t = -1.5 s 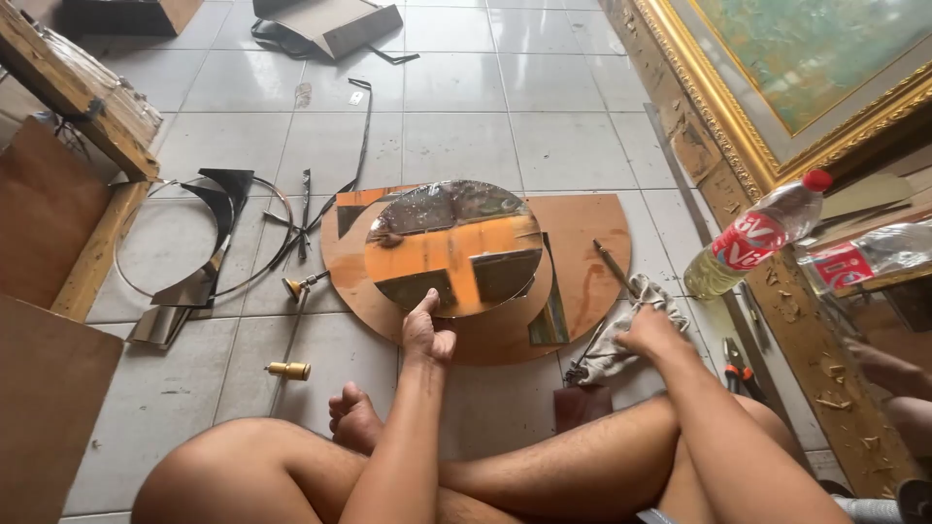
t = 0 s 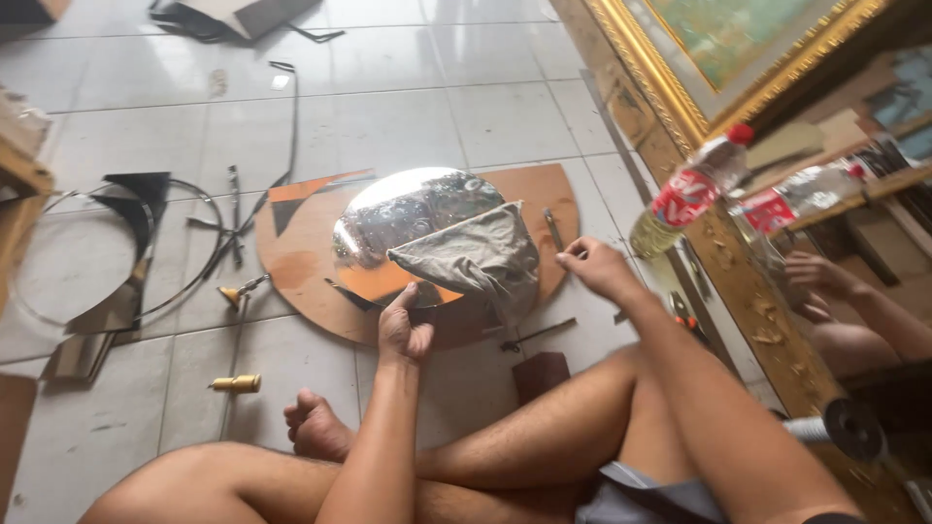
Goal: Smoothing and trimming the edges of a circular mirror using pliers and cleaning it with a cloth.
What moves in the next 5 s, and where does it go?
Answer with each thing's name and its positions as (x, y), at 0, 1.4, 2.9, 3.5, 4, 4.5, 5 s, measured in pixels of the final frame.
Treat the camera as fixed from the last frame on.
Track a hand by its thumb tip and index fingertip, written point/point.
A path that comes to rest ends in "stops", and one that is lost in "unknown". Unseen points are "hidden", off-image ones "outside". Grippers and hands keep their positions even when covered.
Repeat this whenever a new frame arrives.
round mirror: (422, 237) (383, 227) (389, 223) (389, 221) (389, 220) (368, 227) (355, 217)
gray cloth rag: (481, 256) (481, 256) (460, 234) (458, 235) (457, 233) (459, 240) (466, 251)
pliers with black and orange handles: (686, 322) (517, 274) (518, 265) (517, 263) (515, 259) (523, 254) (530, 264)
left hand: (414, 286)/(409, 280) (389, 275)/(384, 270) (391, 275)/(380, 270) (388, 273)/(378, 267) (387, 274)/(374, 265) (370, 274)/(369, 269) (362, 270)/(359, 265)
right hand: (560, 260)/(566, 259) (521, 285)/(532, 307) (517, 279)/(532, 305) (516, 281)/(539, 305) (517, 280)/(539, 305) (521, 276)/(543, 303) (536, 287)/(558, 309)

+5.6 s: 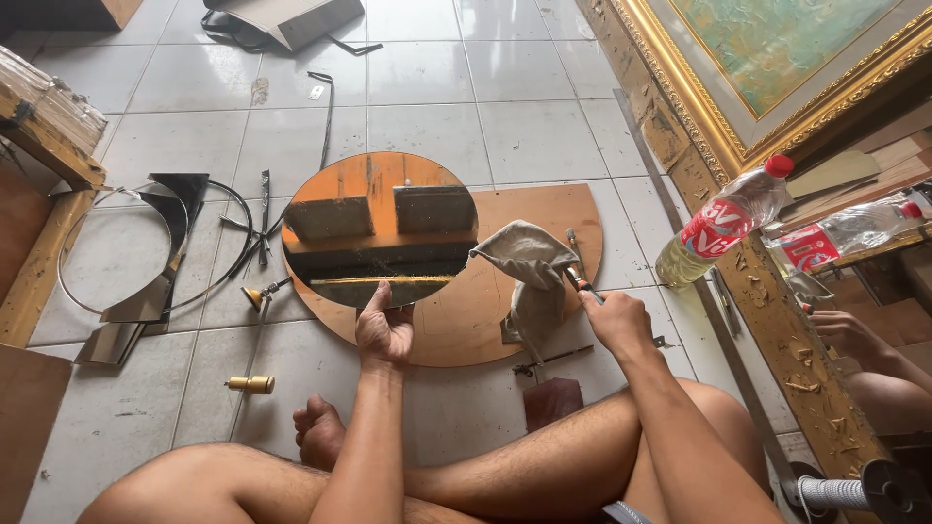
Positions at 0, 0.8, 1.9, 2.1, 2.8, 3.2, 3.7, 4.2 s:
round mirror: (380, 230) (385, 231) (411, 242) (411, 244) stops
gray cloth rag: (530, 271) (544, 267) (547, 255) (558, 238) (497, 242) (584, 194) (528, 285) (530, 284)
pliers with black and orange handles: (582, 285) (592, 291) (580, 310) (580, 310) (580, 310) (580, 310) (580, 310) (600, 306)
left hand: (386, 285)/(377, 280) (389, 287)/(377, 277) (391, 280)/(400, 277) stops
right hand: (586, 295)/(591, 315) (597, 305)/(602, 331) (563, 290)/(563, 294) (570, 206)/(570, 218) (546, 282)/(535, 273) (608, 124)/(599, 121) (558, 247)/(567, 269) (607, 346)/(619, 340)

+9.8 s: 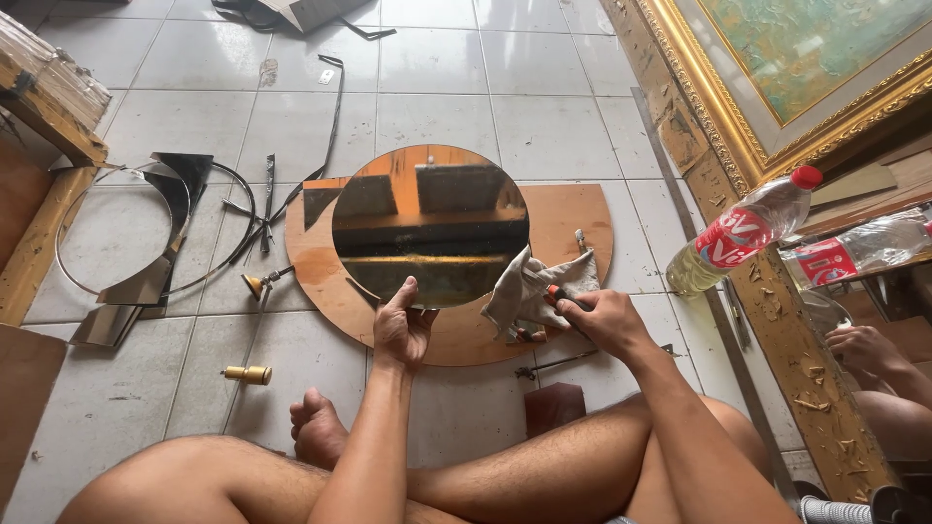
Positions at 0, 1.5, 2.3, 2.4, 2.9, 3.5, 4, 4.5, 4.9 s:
round mirror: (430, 226) (416, 232) (429, 234) (436, 233) (432, 241) (404, 229) (386, 229) (411, 232) (399, 231)
pliers with black and orange handles: (555, 293) (576, 305) (618, 294) (622, 294) (622, 294) (630, 289) (567, 313) (523, 319) (532, 305)
left hand: (412, 281)/(403, 270) (411, 283)/(401, 278) (426, 288)/(414, 280) (428, 286)/(416, 278) (433, 289)/(429, 281) (418, 286)/(411, 276) (410, 283)/(402, 276) (423, 284)/(413, 277) (417, 285)/(406, 280)
right hand: (558, 307)/(578, 333) (571, 308)/(585, 340) (607, 309)/(638, 301) (592, 297)/(600, 301) (536, 286)/(539, 285) (628, 305)/(637, 315) (566, 333)/(575, 351) (530, 328)/(537, 348) (536, 319)/(544, 335)

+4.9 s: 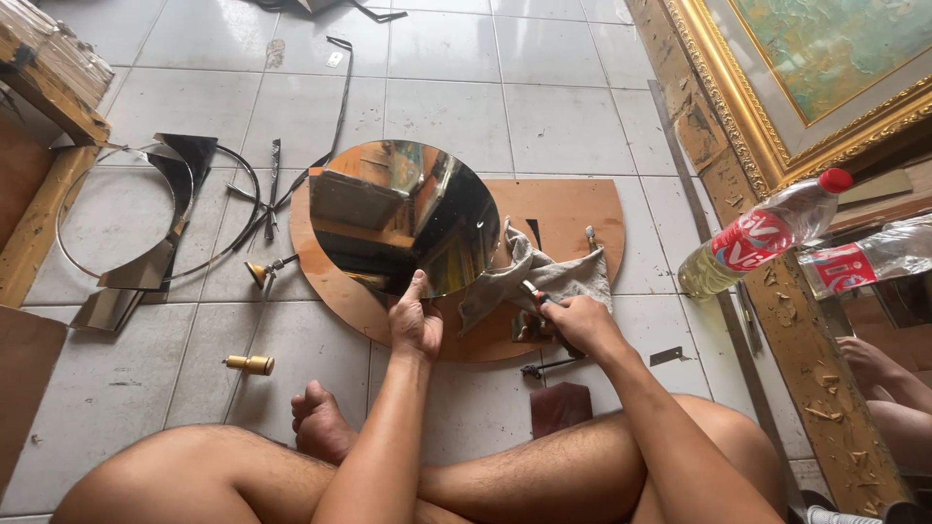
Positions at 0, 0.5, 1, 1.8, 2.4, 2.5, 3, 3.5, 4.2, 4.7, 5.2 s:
round mirror: (405, 220) (416, 222) (420, 222) (426, 225) (396, 209) (399, 204) (447, 184) (458, 188) (351, 224) (332, 202) (305, 186)
gray cloth rag: (539, 278) (539, 278) (540, 277) (538, 279) (556, 272) (557, 271) (559, 268) (560, 269) (512, 285) stops
pliers with black and orange handles: (542, 300) (530, 299) (528, 291) (532, 292) (588, 284) (589, 286) (596, 290) (593, 295) (509, 321) (493, 235) (461, 217)
left hand: (422, 276)/(411, 270) (422, 274)/(412, 266) (422, 275)/(411, 271) (422, 274)/(413, 266) (411, 271)/(397, 264) (413, 274)/(400, 266) (426, 263)/(428, 263) (436, 267)/(437, 262) (331, 258)/(316, 262) (319, 231)/(314, 241) (298, 216)/(284, 232)
right hand: (543, 313)/(550, 330) (533, 306)/(545, 330) (518, 304)/(534, 331) (529, 303)/(547, 328) (590, 299)/(593, 311) (591, 301)/(597, 310) (589, 305)/(600, 311) (587, 307)/(597, 309) (544, 320)/(551, 317) (544, 240)/(544, 233) (466, 265)/(470, 267)

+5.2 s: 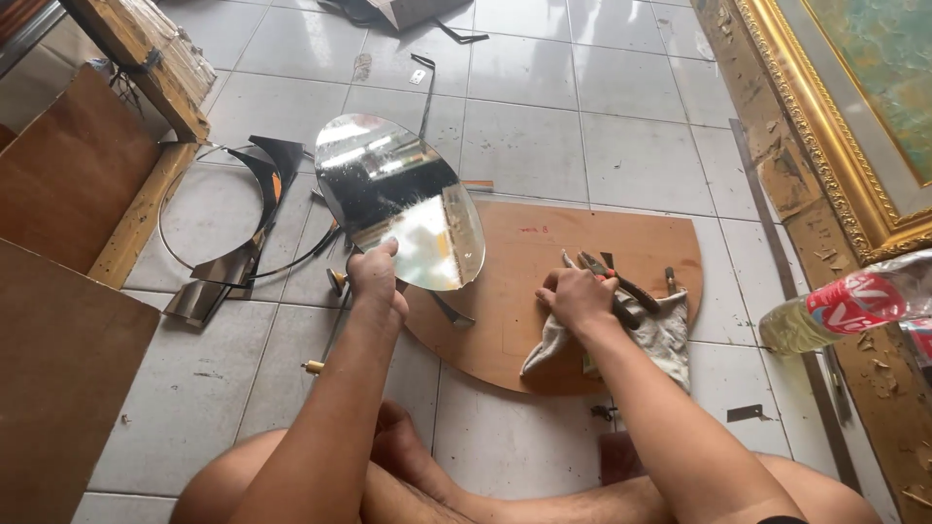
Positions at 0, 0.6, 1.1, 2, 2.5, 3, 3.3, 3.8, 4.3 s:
round mirror: (399, 202) (417, 202) (429, 202) (413, 200) (432, 205) (444, 208) (437, 213) stops
gray cloth rag: (619, 332) (619, 332) (619, 332) (619, 332) (619, 332) (603, 323) (603, 322) (664, 317) (681, 328)
pliers with black and orange handles: (617, 284) (617, 284) (617, 284) (617, 284) (617, 284) (604, 264) (604, 280) (685, 289) (699, 306)
long curved mirror offcut: (591, 364) (591, 364) (591, 364) (591, 364) (591, 364) (591, 364) (591, 364) (591, 364) (622, 344)
left hand: (391, 231)/(372, 244) (406, 233)/(389, 238) (418, 237)/(403, 236) (408, 232)/(390, 229) (421, 237)/(405, 231) (430, 239)/(411, 233) (424, 243)/(406, 239) (425, 236)/(406, 237) (423, 234)/(407, 241)
right hand: (543, 293)/(546, 295) (545, 283)/(544, 286) (577, 250)/(580, 250) (595, 265)/(598, 260) (591, 256)/(594, 247) (579, 303)/(606, 259) (586, 304)/(609, 285) (671, 303)/(706, 292) (597, 361)/(633, 336)

